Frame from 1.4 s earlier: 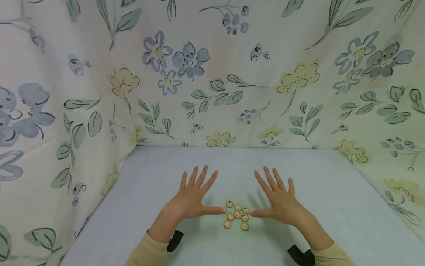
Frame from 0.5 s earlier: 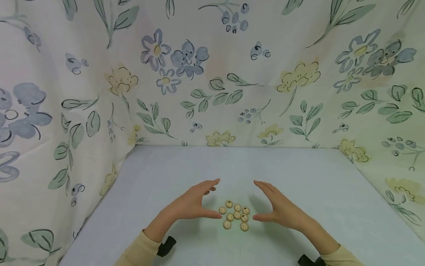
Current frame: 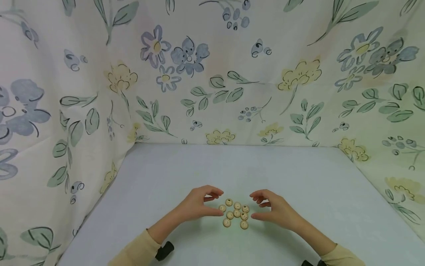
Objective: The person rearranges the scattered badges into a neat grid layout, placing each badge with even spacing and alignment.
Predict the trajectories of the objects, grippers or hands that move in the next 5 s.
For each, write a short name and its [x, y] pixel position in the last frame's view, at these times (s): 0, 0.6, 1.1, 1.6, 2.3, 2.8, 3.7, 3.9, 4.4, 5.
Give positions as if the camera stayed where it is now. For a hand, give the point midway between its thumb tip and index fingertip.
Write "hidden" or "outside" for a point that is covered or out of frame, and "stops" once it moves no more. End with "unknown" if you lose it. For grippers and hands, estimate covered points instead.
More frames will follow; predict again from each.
round wooden badge: [244, 225] [244, 225] [244, 225] [244, 225] [245, 224] [245, 225] [232, 181] [226, 171] [217, 157] [212, 156]
left hand: [223, 205] [227, 224] [228, 226] [228, 225] [228, 225] [228, 226] stops
right hand: [251, 207] [246, 222] [245, 227] [244, 226] [243, 227] [244, 228] [230, 182] [225, 172] [216, 158] [211, 158]

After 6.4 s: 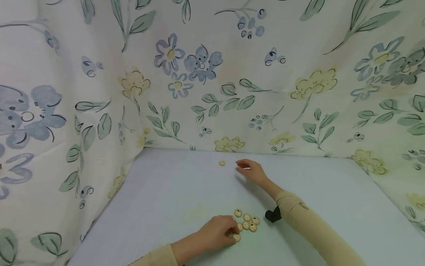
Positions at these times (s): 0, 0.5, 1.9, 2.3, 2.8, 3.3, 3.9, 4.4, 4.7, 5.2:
round wooden badge: [255, 221] [255, 221] [255, 221] [255, 221] [256, 220] [256, 219] [254, 192] [250, 180] [250, 173] [246, 166]
right hand: [237, 166] [248, 189] [256, 222] [255, 222] [255, 222] [255, 219] [253, 194] [249, 181] [249, 173] [245, 167]

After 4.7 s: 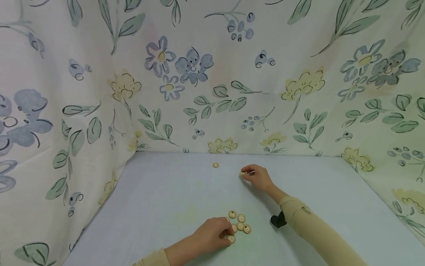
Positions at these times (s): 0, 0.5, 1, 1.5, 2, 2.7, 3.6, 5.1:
round wooden badge: [243, 174] [239, 167] stops
right hand: [242, 174] [239, 168] [238, 167] [238, 167] [241, 167] [247, 197] [246, 229] [248, 226]

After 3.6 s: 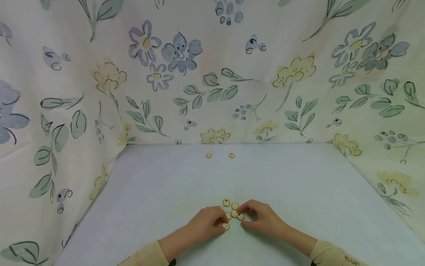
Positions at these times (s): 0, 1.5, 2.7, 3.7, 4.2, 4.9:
round wooden badge: [241, 216] [242, 214] [255, 177] [251, 156] stops
right hand: [240, 218] [241, 215] [254, 177] [251, 157] stops

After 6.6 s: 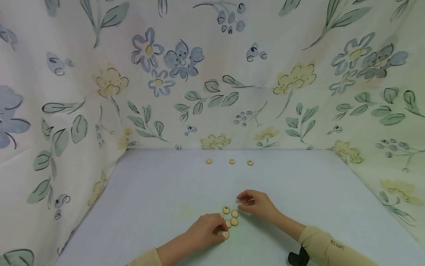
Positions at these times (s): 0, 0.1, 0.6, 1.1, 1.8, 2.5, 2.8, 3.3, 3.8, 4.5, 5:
round wooden badge: [234, 214] [234, 214] [234, 214] [234, 213] [235, 213] [235, 213] [234, 213] [231, 203] [222, 188] [210, 179] [207, 178]
right hand: [238, 204] [239, 206] [236, 214] [234, 214] [234, 214] [233, 214] [234, 214] [230, 204] [221, 189] [209, 180] [206, 179]

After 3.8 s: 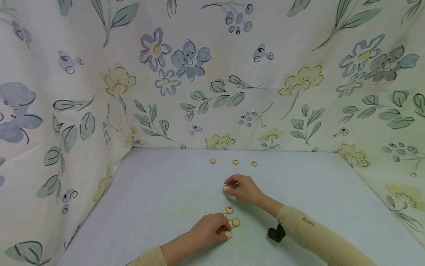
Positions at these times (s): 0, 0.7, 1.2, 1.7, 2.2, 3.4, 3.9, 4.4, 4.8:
round wooden badge: [226, 188] [215, 179] stops
right hand: [225, 189] [213, 179] [210, 179] [209, 179] [210, 179] [230, 200] [234, 214] [236, 223] [234, 223]

